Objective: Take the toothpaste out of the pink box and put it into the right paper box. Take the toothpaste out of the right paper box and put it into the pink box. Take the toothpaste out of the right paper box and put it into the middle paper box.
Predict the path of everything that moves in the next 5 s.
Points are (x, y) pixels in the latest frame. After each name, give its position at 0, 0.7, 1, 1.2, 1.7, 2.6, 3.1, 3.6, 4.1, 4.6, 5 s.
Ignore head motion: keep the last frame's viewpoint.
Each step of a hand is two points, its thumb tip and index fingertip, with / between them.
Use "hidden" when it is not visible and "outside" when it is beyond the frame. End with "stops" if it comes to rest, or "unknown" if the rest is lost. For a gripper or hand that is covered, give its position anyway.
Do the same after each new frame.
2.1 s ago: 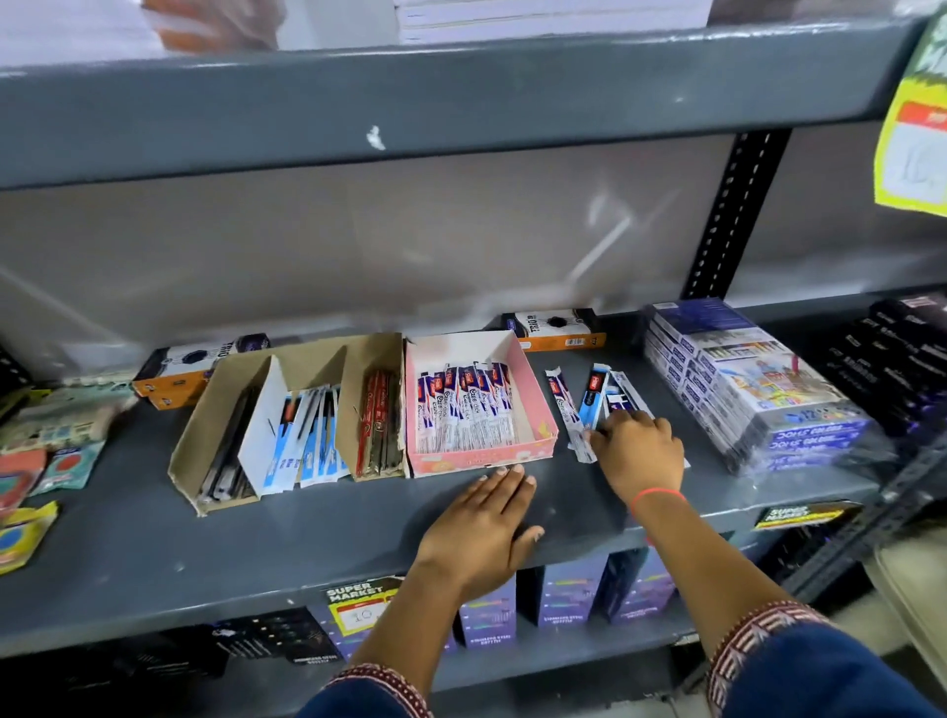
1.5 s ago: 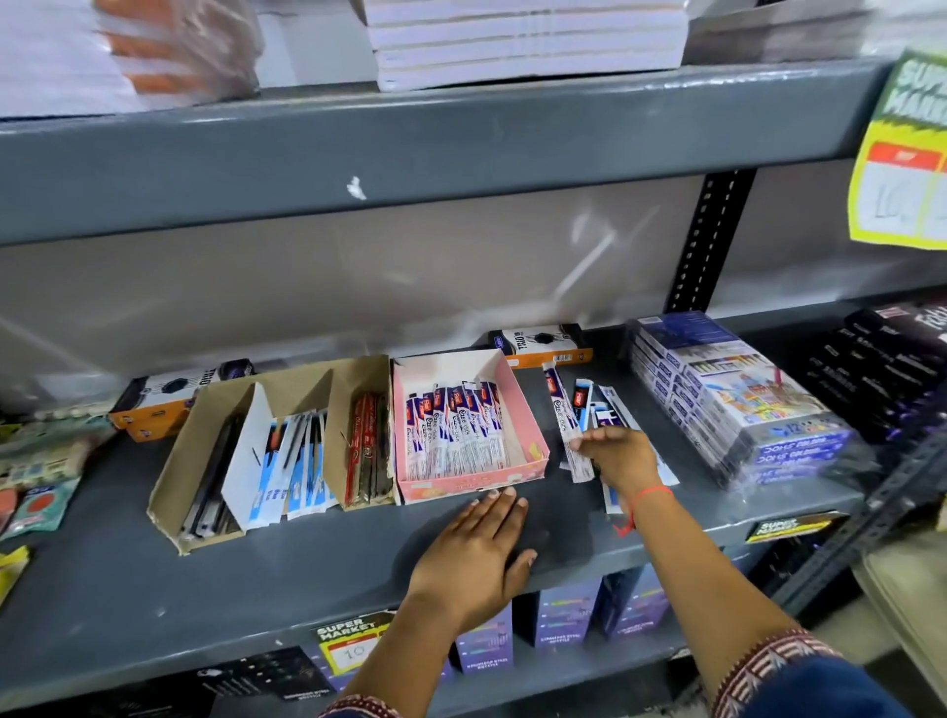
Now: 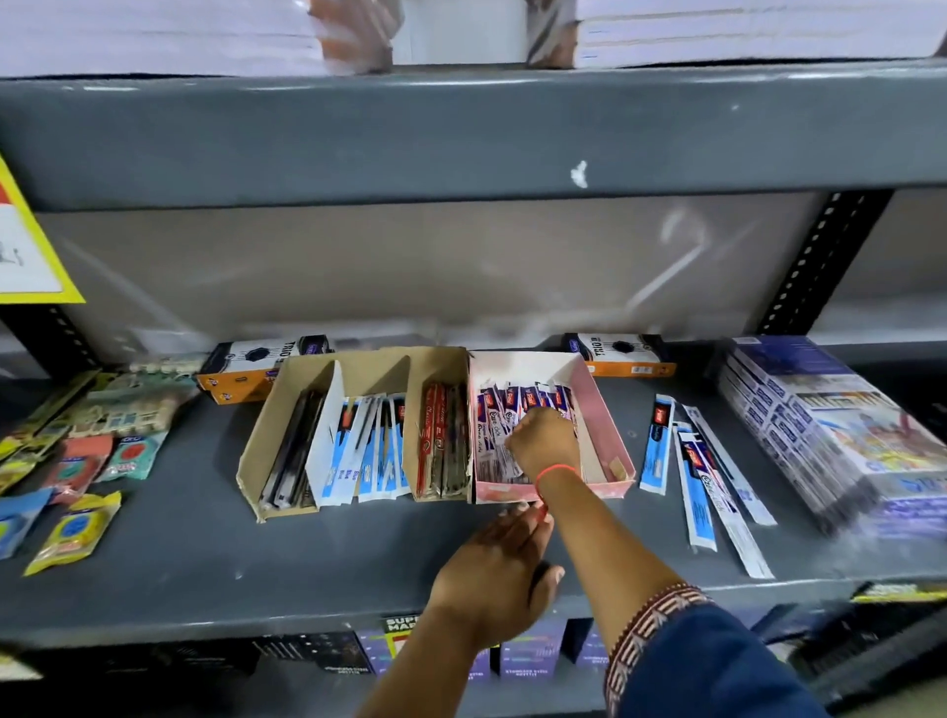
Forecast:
white and purple toothpaste packet: (725, 503) (725, 503) (726, 475) (738, 482) (627, 451) (520, 434) hidden hidden hidden hidden hidden
light blue toothpaste packet: (695, 489) (695, 489) (695, 489) (695, 489) (695, 489) (695, 489) (695, 489) (695, 489) (706, 479) (661, 453) (588, 463)
left hand: (556, 559)/(550, 500) (502, 556)/(492, 499) (494, 555)/(485, 499) (495, 555)/(487, 499) (496, 553)/(486, 498) (470, 557)/(454, 493) (471, 552)/(456, 494) (578, 559)/(569, 503) (574, 561)/(572, 509) (575, 562)/(571, 509) (519, 577)/(513, 520)
right hand: (530, 441)/(519, 446) (720, 465)/(724, 457) (732, 491)/(739, 484) (717, 457)/(714, 450) (603, 418)/(613, 407) (525, 414)/(524, 410) (659, 433)/(644, 412) (708, 497)/(714, 483) (696, 495)/(712, 495) (642, 487)/(673, 490) (579, 494)/(583, 478)

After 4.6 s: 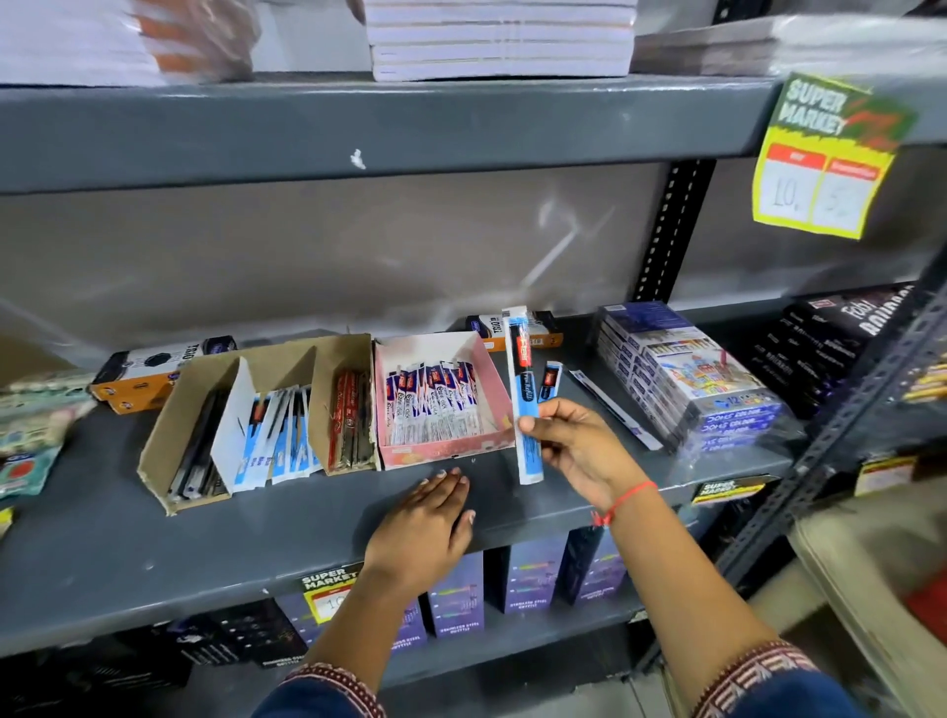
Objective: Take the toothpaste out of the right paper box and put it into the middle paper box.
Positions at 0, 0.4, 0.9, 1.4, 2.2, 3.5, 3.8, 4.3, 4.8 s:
light blue toothpaste packet: (522, 395) (464, 411) (268, 445) (258, 424) (274, 426) hidden hidden hidden hidden
light blue toothpaste packet: (549, 383) (549, 383) (549, 383) (549, 383) (549, 383) (549, 383) (541, 389) (516, 368) (434, 372)
left hand: (471, 504)/(468, 461) (422, 522)/(416, 477) (230, 553)/(224, 513) (223, 570)/(224, 540) (220, 582)/(223, 542) (461, 516)/(452, 475) (462, 512)/(456, 460) (461, 510)/(452, 461) (419, 519)/(414, 475)
right hand: (515, 428)/(533, 423) (461, 440)/(462, 425) (294, 464)/(279, 450) (275, 428)/(279, 419) (289, 400)/(288, 387) (550, 409)/(560, 404) (547, 416)/(557, 417) (511, 414)/(520, 408) (441, 416)/(447, 412)

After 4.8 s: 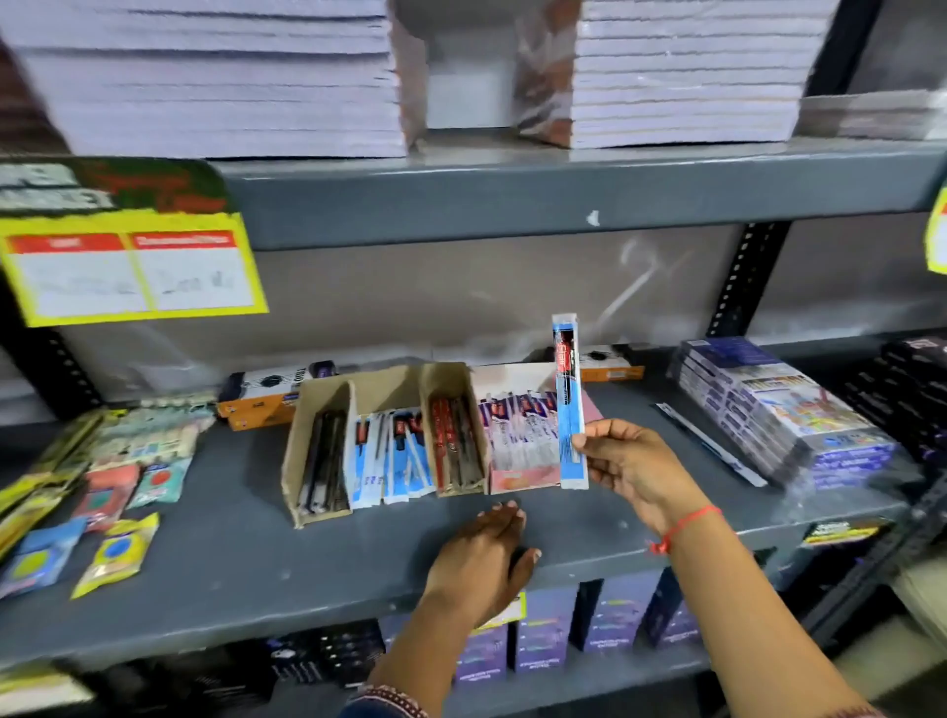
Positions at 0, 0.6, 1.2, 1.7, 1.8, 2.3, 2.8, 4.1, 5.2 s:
light blue toothpaste packet: (570, 401) (376, 448) (397, 428) (387, 431) hidden hidden hidden hidden hidden
light blue toothpaste packet: (710, 444) (710, 444) (710, 444) (710, 444) (710, 444) (710, 444) (710, 444) (597, 419) (406, 444)
left hand: (532, 544)/(520, 501) (323, 559)/(316, 518) (314, 583)/(312, 554) (311, 574)/(309, 555) (314, 581)/(312, 551) (444, 549)/(437, 512) (547, 524)/(535, 482) (538, 530)/(528, 487) (318, 600)/(315, 576)
right hand: (566, 444)/(579, 440) (400, 474)/(383, 463) (407, 457)/(407, 450) (393, 467)/(390, 459) (398, 473)/(390, 463) (484, 468)/(471, 449) (679, 447)/(675, 435) (609, 441)/(610, 425) (414, 493)/(399, 479)

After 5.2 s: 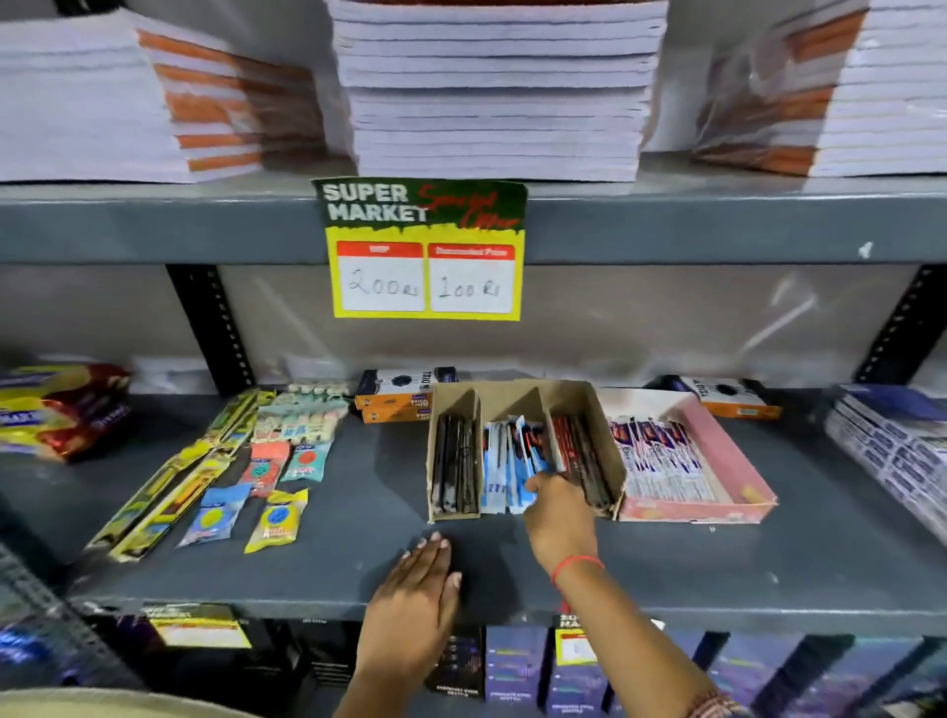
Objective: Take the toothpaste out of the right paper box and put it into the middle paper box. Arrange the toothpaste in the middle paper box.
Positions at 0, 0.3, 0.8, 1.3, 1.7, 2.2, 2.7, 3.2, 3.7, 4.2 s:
left hand: (454, 597)/(448, 572) (424, 550)/(416, 517) (419, 561)/(409, 551) (417, 562)/(407, 553) (418, 560)/(407, 552) (415, 563)/(408, 556) (415, 563)/(406, 554) (415, 539)/(405, 551) (418, 561)/(407, 555) (416, 533)/(405, 549)
right hand: (552, 507)/(532, 490) (546, 485)/(533, 481) (536, 470)/(533, 467) (527, 466)/(528, 462) (506, 494)/(502, 487) (496, 516)/(504, 507) (513, 520)/(505, 487) (501, 521)/(505, 494) (515, 506)/(517, 477) (502, 481)/(501, 472)

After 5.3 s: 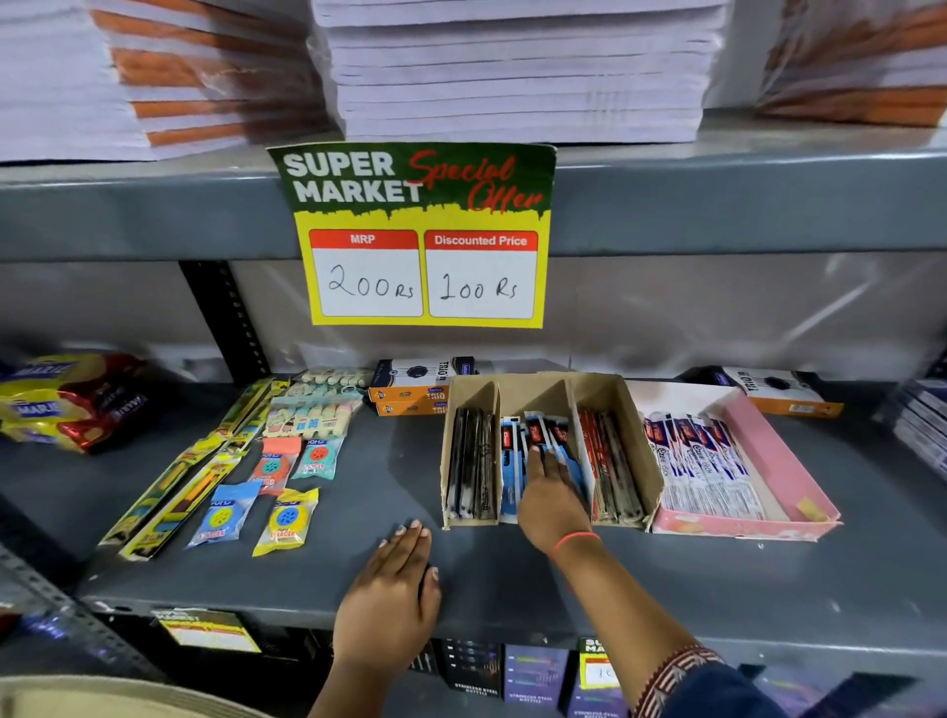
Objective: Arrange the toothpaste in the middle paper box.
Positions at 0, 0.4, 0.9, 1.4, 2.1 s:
left hand: (428, 551)/(419, 557) (425, 572)/(417, 557) (427, 576)/(421, 560) (428, 578)/(425, 561) (426, 596)/(419, 566)
right hand: (538, 493)/(541, 442) (529, 492)/(548, 453) (526, 477)/(552, 449) (528, 539)/(536, 477) (556, 507)/(552, 462)

